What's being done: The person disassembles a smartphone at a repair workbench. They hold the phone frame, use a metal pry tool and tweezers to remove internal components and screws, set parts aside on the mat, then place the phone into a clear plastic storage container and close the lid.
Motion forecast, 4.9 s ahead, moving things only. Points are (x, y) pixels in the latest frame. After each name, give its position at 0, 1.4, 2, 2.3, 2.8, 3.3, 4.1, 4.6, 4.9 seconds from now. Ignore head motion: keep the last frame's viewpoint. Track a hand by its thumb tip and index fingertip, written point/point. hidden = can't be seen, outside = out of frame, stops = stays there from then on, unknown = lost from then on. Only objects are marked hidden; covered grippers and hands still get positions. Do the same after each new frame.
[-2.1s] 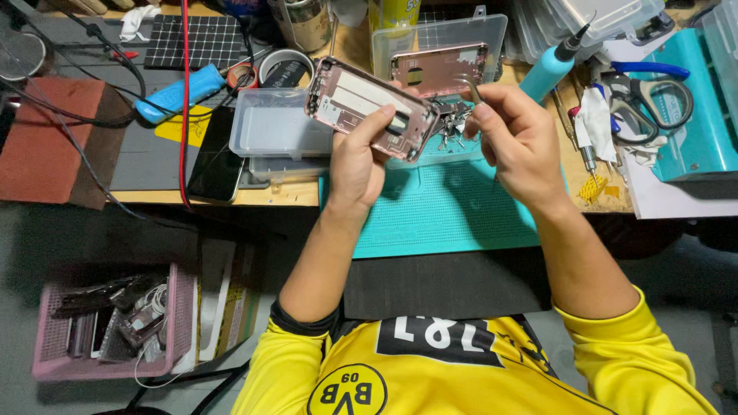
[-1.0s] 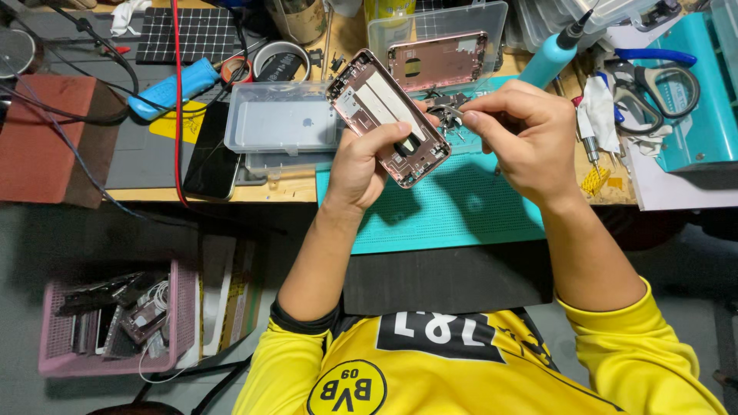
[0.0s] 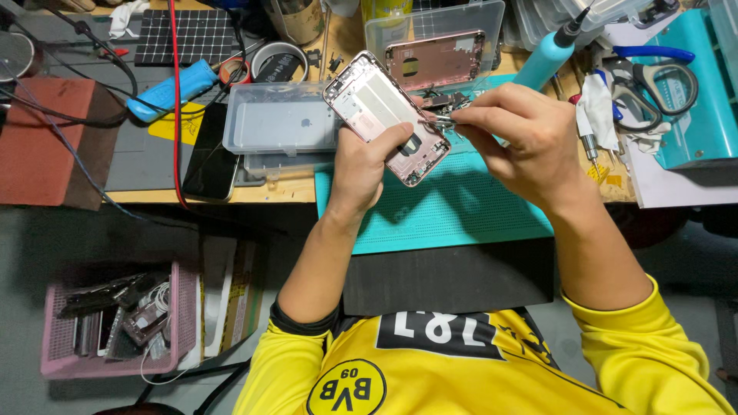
rose-gold phone housing with white adhesive strips: (386, 119) (369, 104) (370, 106) (371, 105) (371, 105) (373, 107) (363, 107) (366, 108) (372, 108)
metal tweezers: (461, 120) (479, 121) (480, 124) (480, 126) (479, 127) (479, 129) (452, 126) (441, 125) (440, 125)
left hand: (407, 128)/(414, 103) (408, 126)/(415, 112) (411, 130)/(419, 117) (412, 129)/(421, 117) (412, 129)/(420, 117) (414, 129)/(420, 116) (406, 120)/(411, 102) (406, 122)/(412, 104) (412, 125)/(417, 107)

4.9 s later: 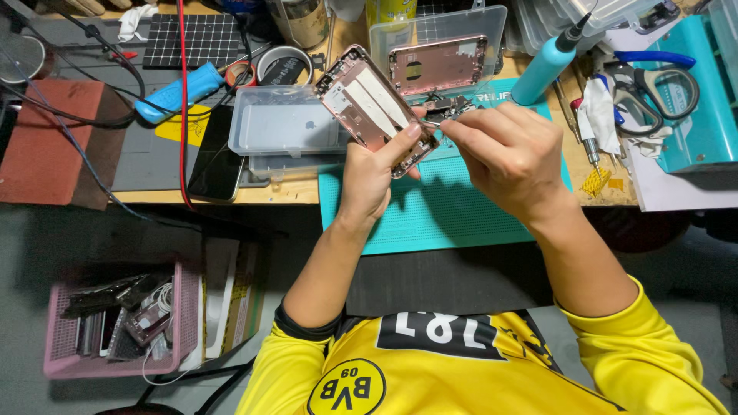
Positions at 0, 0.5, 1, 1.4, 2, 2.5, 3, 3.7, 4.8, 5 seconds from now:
rose-gold phone housing with white adhesive strips: (376, 111) (364, 106) (378, 117) (382, 118) (370, 83) (434, 95) (438, 148) (410, 134) (401, 125) (398, 119)
metal tweezers: (443, 127) (476, 106) (489, 114) (489, 102) (466, 107) (540, 65) (513, 97) (480, 117) (466, 132) (467, 133)
left hand: (415, 127)/(420, 110) (400, 117)/(397, 89) (313, 90)/(411, 88) (294, 87)/(405, 109) (361, 96)/(398, 60) (349, 118)/(397, 79) (433, 138)/(443, 122) (403, 121)/(416, 94) (393, 116)/(402, 87) (390, 111)/(396, 86)
right hand: (461, 132)/(447, 125) (490, 113)/(486, 107) (481, 116)/(482, 105) (482, 106)/(486, 92) (445, 124)/(435, 120) (504, 87)/(500, 86) (521, 85)/(489, 90) (480, 115)/(482, 112) (466, 132)/(468, 126) (468, 133)/(470, 128)

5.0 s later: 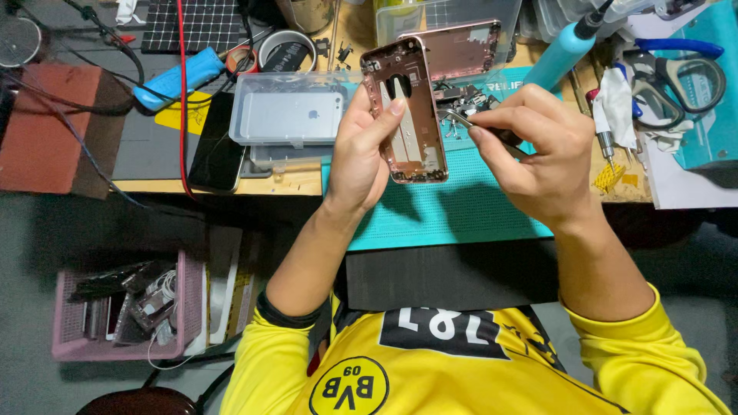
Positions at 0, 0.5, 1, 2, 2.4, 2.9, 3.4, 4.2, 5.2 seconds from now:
rose-gold phone housing with white adhesive strips: (405, 111) (401, 110) (425, 130) (393, 101) (383, 93) (381, 90) (384, 88) (379, 91) (447, 129)
metal tweezers: (477, 127) (480, 109) (461, 99) (426, 138) (413, 152) (416, 149) (415, 150) (412, 152) (515, 92)
left hand: (397, 102)/(404, 75) (369, 83)/(435, 80) (372, 100)/(457, 112) (340, 84)/(419, 86) (326, 82)/(420, 81) (325, 91)/(421, 79) (328, 88)/(422, 78) (328, 91)/(415, 80) (449, 97)/(447, 96)
right hand: (479, 127)/(481, 121) (482, 111)/(480, 108) (471, 101)/(470, 92) (436, 141)/(432, 129) (419, 156)/(416, 143) (423, 150)/(419, 140) (423, 152)/(418, 142) (417, 157)/(410, 148) (492, 106)/(489, 116)

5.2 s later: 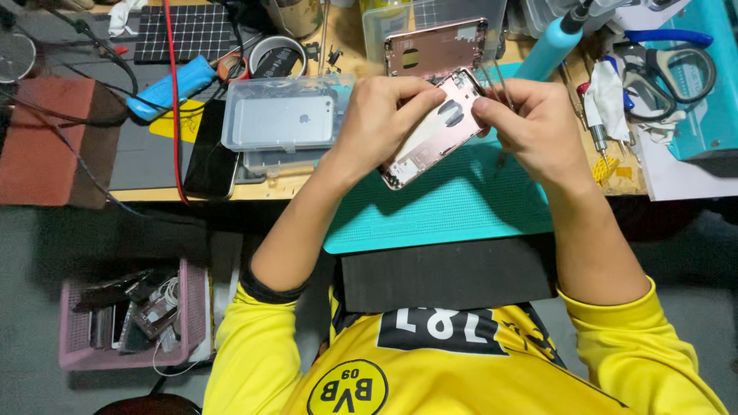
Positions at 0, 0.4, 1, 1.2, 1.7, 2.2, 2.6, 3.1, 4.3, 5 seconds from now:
rose-gold phone housing with white adhesive strips: (434, 129) (453, 114) (458, 117) (465, 118) hidden hidden hidden hidden hidden hidden
bare rose-gold phone housing: (436, 50) (441, 52) (452, 48) (472, 80) (450, 109) (452, 111) stops
metal tweezers: (502, 90) (518, 86) (526, 95) (555, 81) (520, 95) (481, 56) (475, 54) (497, 48) (466, 57) (478, 31)
left hand: (436, 96)/(435, 96) (415, 51)/(407, 35) (423, 54)/(427, 45) (436, 105)/(448, 81) (442, 141)/(433, 124) (439, 109)/(436, 71) (451, 97)/(454, 65) (485, 70)/(483, 63) (448, 79)/(455, 63) (438, 77)/(448, 65)
right hand: (480, 104)/(478, 114) (497, 101)/(500, 74) (505, 96)/(518, 78) (530, 76)/(530, 68) (495, 110)/(509, 99) (495, 65)/(489, 53) (488, 65)/(486, 46) (488, 66)/(498, 57) (468, 71)/(473, 61) (475, 47)/(475, 44)

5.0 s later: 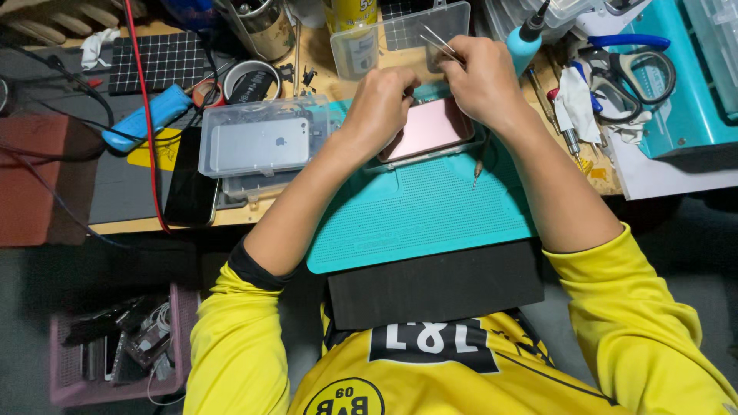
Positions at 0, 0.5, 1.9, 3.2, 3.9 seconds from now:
bare rose-gold phone housing: (426, 129) (426, 129) (426, 129) (426, 129) (411, 134)
metal tweezers: (445, 47) (437, 73) (476, 66) (499, 45) (448, 116)
clear hinged box with rose-gold phone parts: (423, 130) (423, 130) (423, 130) (421, 135) (405, 138)
left hand: (409, 93)/(417, 82) (424, 95)/(425, 80) (462, 81)/(466, 79) (420, 103)/(408, 94) (389, 178)/(404, 140)
right hand: (443, 63)/(444, 59) (433, 90)/(443, 80) (468, 88)/(476, 80) (477, 68)/(492, 63) (451, 160)/(442, 125)

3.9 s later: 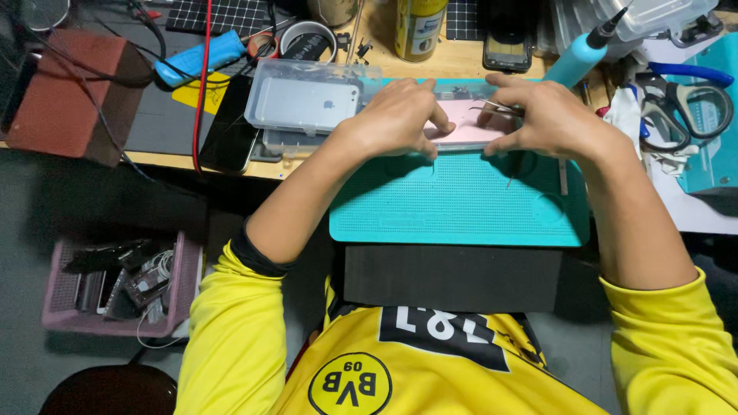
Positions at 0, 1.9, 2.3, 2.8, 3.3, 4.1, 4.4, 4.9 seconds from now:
bare rose-gold phone housing: (459, 121) (464, 60) (474, 60) hidden hidden hidden hidden hidden
metal tweezers: (499, 110) (481, 41) (402, 67) (455, 40) (498, 30) (481, 119) (503, 134) (480, 119)
clear hinged box with rose-gold phone parts: (459, 120) (463, 56) (460, 68) (460, 68) (460, 68) (460, 68) (460, 68) hidden
clear plastic box with silver phone: (311, 98) (311, 98) (320, 100) (405, 70) (453, 55) (461, 51) stops
clear hinged box with black phone: (302, 139) (302, 139) (302, 139) (302, 139) (302, 139) (419, 124) (467, 126) (459, 126)
yellow spray can: (420, 25) outside (379, 8) stops
left hand: (428, 160)/(450, 126) outside (312, 82)/(288, 41) (374, 74)/(357, 18) (415, 89)/(414, 28) (420, 168)/(427, 100) (458, 168)/(460, 109) (423, 48)/(422, 18)
right hand: (493, 154)/(490, 118) (475, 91)/(475, 37) (389, 126)/(392, 50) (454, 109)/(440, 26) (498, 83)/(489, 15) (469, 174)/(474, 113) (508, 163)/(508, 130) (482, 159)/(466, 107)

